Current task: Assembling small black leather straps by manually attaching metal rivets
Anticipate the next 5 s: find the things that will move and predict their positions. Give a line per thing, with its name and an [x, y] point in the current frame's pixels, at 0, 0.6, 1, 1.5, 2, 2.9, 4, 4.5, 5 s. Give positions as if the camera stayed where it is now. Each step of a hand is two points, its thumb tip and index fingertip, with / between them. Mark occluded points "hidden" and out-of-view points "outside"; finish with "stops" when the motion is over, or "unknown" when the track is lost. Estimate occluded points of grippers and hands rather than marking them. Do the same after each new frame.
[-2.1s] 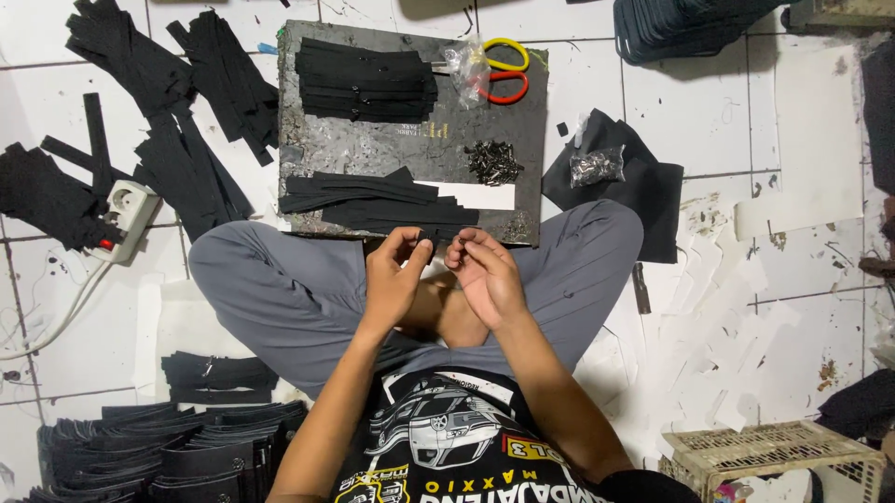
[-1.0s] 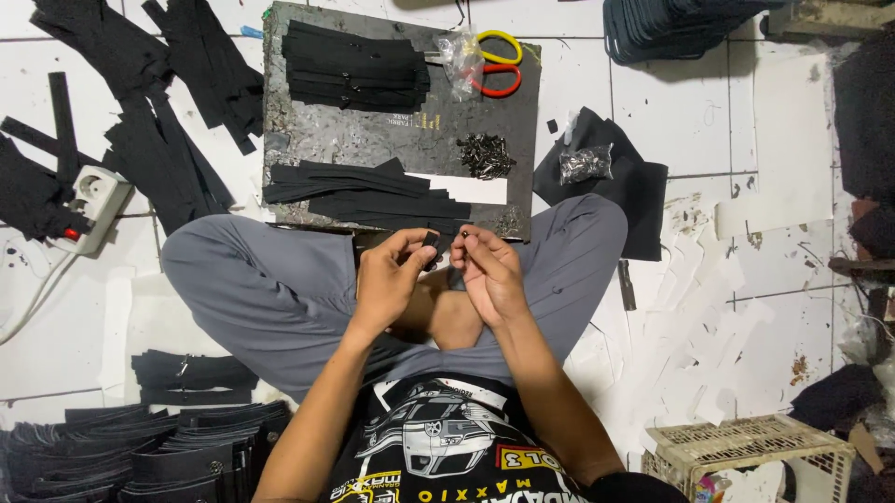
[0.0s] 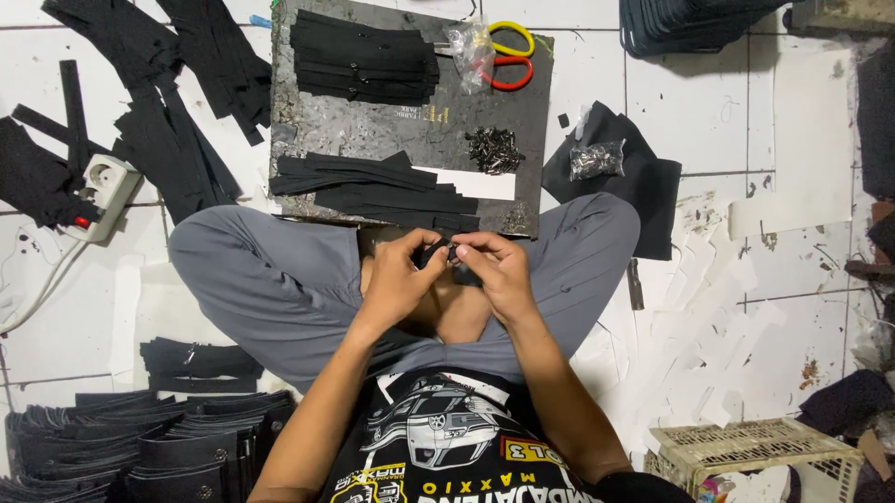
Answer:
black fabric strap: [438, 254] [438, 260] [441, 257] [450, 247] [452, 253] stops

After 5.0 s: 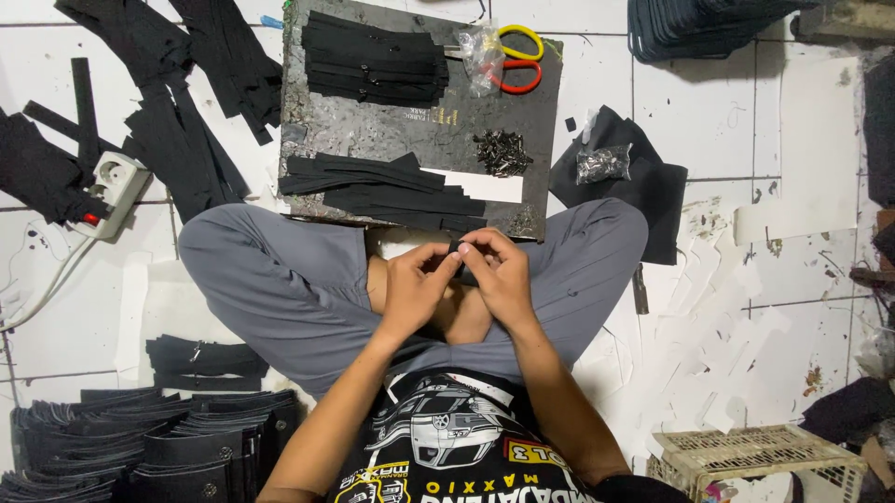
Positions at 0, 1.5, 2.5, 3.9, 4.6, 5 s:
black fabric strap: [459, 256] [453, 256] [432, 245] [412, 236] [380, 30] [380, 30]
left hand: [455, 257]/[457, 252] [448, 254]/[450, 250] [426, 241]/[426, 242] [387, 232]/[387, 237] [332, 104]/[283, 68] [369, 218]/[378, 210]
right hand: [464, 248]/[461, 244] [453, 262]/[454, 263] [445, 256]/[441, 254] [464, 251]/[459, 233] [472, 112]/[489, 75] [437, 199]/[435, 178]

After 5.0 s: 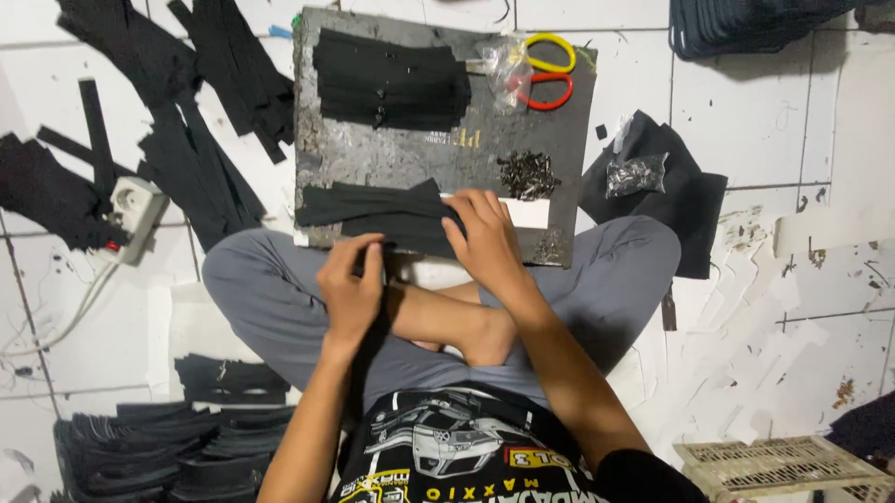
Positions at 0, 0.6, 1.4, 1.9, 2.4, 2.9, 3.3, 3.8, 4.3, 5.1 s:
black fabric strap: [399, 205] [421, 194] [461, 275] [457, 278] [456, 287] [463, 283] [475, 274] [463, 262] [454, 253] [452, 260]
small metal fastener: hidden hidden hidden hidden hidden hidden hidden hidden [500, 215] [501, 254]
left hand: [375, 245]/[383, 237] [427, 252]/[436, 242] [455, 289]/[457, 277] [453, 277]/[453, 273] [453, 275]/[458, 277] [465, 275]/[464, 270] [474, 271]/[475, 265] [458, 256]/[459, 250] [452, 250]/[453, 245] [453, 261]/[456, 252]
right hand: [444, 222]/[442, 202] [454, 216]/[450, 204] [471, 264]/[473, 247] [460, 280]/[460, 270] [459, 280]/[458, 276] [472, 276]/[471, 268] [483, 270]/[482, 264] [498, 206]/[501, 193] [506, 217]/[502, 214] [506, 254]/[498, 247]

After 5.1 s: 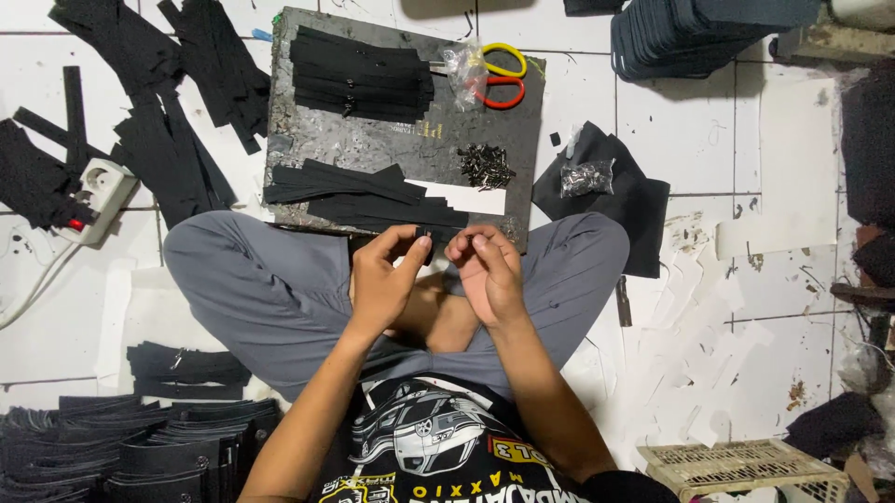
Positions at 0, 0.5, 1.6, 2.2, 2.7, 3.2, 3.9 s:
black fabric strap: [424, 243] [427, 248] [427, 265] [437, 268] stops
small metal fastener: [471, 239] [462, 245] [442, 259] stops
left hand: [425, 244]/[427, 235] [426, 251]/[429, 245] [430, 260]/[429, 256] [438, 264]/[437, 259] [435, 262]/[435, 262] [435, 268]/[433, 266] [436, 269]/[437, 267]
right hand: [476, 239]/[468, 232] [467, 247]/[463, 234] [449, 260]/[446, 251] [449, 264]/[450, 251] [450, 262]/[448, 255] [449, 266]/[445, 251] [449, 265]/[447, 244]

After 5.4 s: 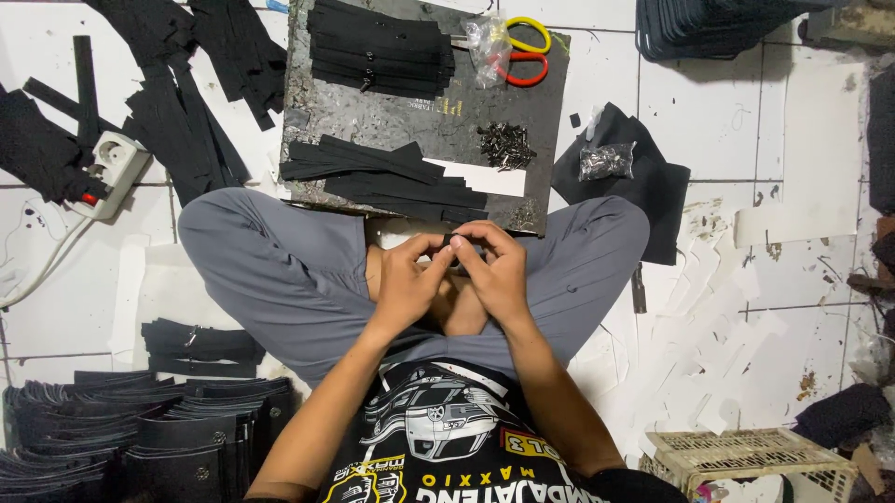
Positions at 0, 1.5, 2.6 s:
black fabric strap: [454, 247] [454, 241] [431, 243]
left hand: [451, 250]/[454, 248] [449, 251]/[452, 249] [427, 237]/[425, 236]
right hand: [455, 241]/[454, 235] [450, 246]/[449, 242] [446, 256]/[442, 235]

